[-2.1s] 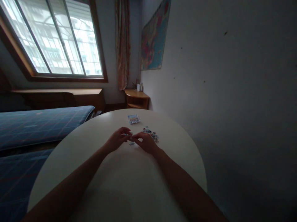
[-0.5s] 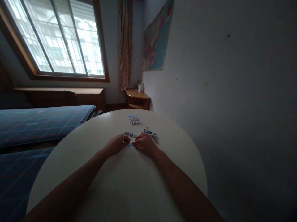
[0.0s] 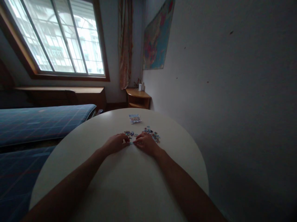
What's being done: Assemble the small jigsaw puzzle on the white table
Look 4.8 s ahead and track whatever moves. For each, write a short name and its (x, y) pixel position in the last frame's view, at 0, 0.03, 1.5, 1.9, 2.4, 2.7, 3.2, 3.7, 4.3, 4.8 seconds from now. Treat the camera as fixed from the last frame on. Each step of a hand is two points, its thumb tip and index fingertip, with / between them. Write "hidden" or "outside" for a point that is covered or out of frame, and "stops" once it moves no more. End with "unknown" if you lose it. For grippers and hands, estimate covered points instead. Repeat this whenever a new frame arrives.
left hand: (128, 143)/(129, 143) (128, 143)/(129, 143) (118, 135)/(120, 134) (119, 136)/(121, 136) (121, 138)/(122, 139) (115, 136)/(117, 136) (116, 143)/(114, 142) (113, 139)/(114, 139) (115, 138)/(116, 138) (134, 147)/(137, 144)
right hand: (134, 144)/(133, 144) (134, 144)/(133, 144) (143, 139)/(141, 138) (143, 139)/(141, 138) (143, 139)/(141, 139) (145, 138)/(142, 135) (151, 134)/(150, 131) (155, 134)/(150, 131) (154, 135)/(154, 134) (150, 139)/(146, 138)

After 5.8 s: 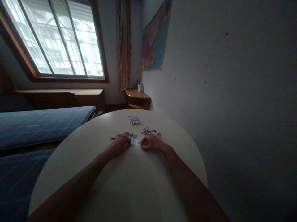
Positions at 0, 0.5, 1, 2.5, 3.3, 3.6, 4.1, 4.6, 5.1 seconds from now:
blue joined puzzle strip: (132, 146) (133, 147) (133, 147) (136, 145) stops
left hand: (129, 145)/(130, 145) (130, 146)/(131, 146) (130, 147)/(131, 147) (133, 146)/(137, 147) (134, 150)/(139, 145) stops
right hand: (142, 148)/(141, 145) (136, 148)/(135, 146) (136, 149)/(135, 147) (140, 146)/(139, 144) (153, 135)/(149, 133) (151, 138)/(151, 132) (150, 137)/(149, 135) (144, 141)/(143, 135) (143, 138)/(144, 130)

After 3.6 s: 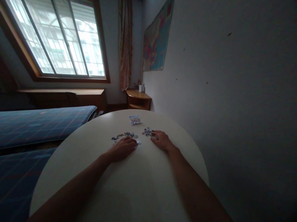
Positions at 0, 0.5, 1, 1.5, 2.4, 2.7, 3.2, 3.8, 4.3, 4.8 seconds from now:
right hand: (152, 138)/(152, 133) (151, 138)/(150, 135) (145, 141)/(144, 136) (144, 138)/(145, 130) (146, 143)/(139, 134) (144, 143)/(139, 137) (141, 146)/(140, 142) (141, 146)/(141, 144) stops

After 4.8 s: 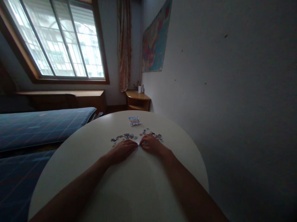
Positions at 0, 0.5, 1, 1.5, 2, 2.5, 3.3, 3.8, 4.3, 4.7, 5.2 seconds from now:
left hand: (135, 149)/(139, 148) (138, 153)/(142, 147) (130, 150)/(133, 150) (128, 147)/(130, 147) (127, 148)/(128, 149) (115, 142)/(116, 140) (114, 146)/(113, 146) (113, 142)/(113, 141) (112, 140)/(112, 140) (113, 140)/(114, 140) (113, 140)/(114, 139)
right hand: (142, 146)/(139, 146) (155, 140)/(156, 136) (161, 137)/(158, 136) (167, 135)/(164, 132) (164, 134)/(162, 133) (147, 142)/(147, 137) (161, 135)/(160, 134) (162, 136)/(161, 135) (167, 136)/(164, 135) (168, 137)/(164, 135) (164, 137)/(164, 135)

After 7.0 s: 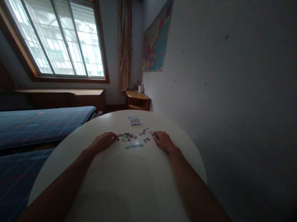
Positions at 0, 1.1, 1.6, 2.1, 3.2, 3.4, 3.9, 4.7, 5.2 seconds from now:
left hand: (115, 139)/(117, 139) (114, 139)/(117, 139) (115, 139)/(118, 140) (118, 139)/(119, 138) (133, 146)/(137, 140) (132, 146)/(137, 140) (133, 147)/(138, 141) (136, 153)/(142, 146) (134, 150)/(139, 143)
right hand: (154, 138)/(153, 133) (150, 139)/(149, 135) (150, 139)/(148, 137) (146, 142)/(144, 140) (138, 143)/(135, 138) (138, 144)/(134, 139) (139, 140)/(136, 137) (144, 148)/(143, 147) (147, 139)/(147, 139)

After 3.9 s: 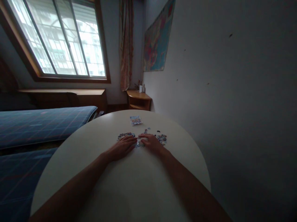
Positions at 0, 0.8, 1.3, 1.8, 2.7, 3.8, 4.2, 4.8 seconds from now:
left hand: (134, 147)/(139, 142) (138, 154)/(143, 146) (136, 150)/(140, 144) (117, 137)/(118, 136) (119, 139)/(120, 138) (117, 136)/(118, 136) stops
right hand: (141, 140)/(138, 137) (145, 149)/(144, 147) (148, 139)/(149, 140) (155, 137)/(157, 133) stops

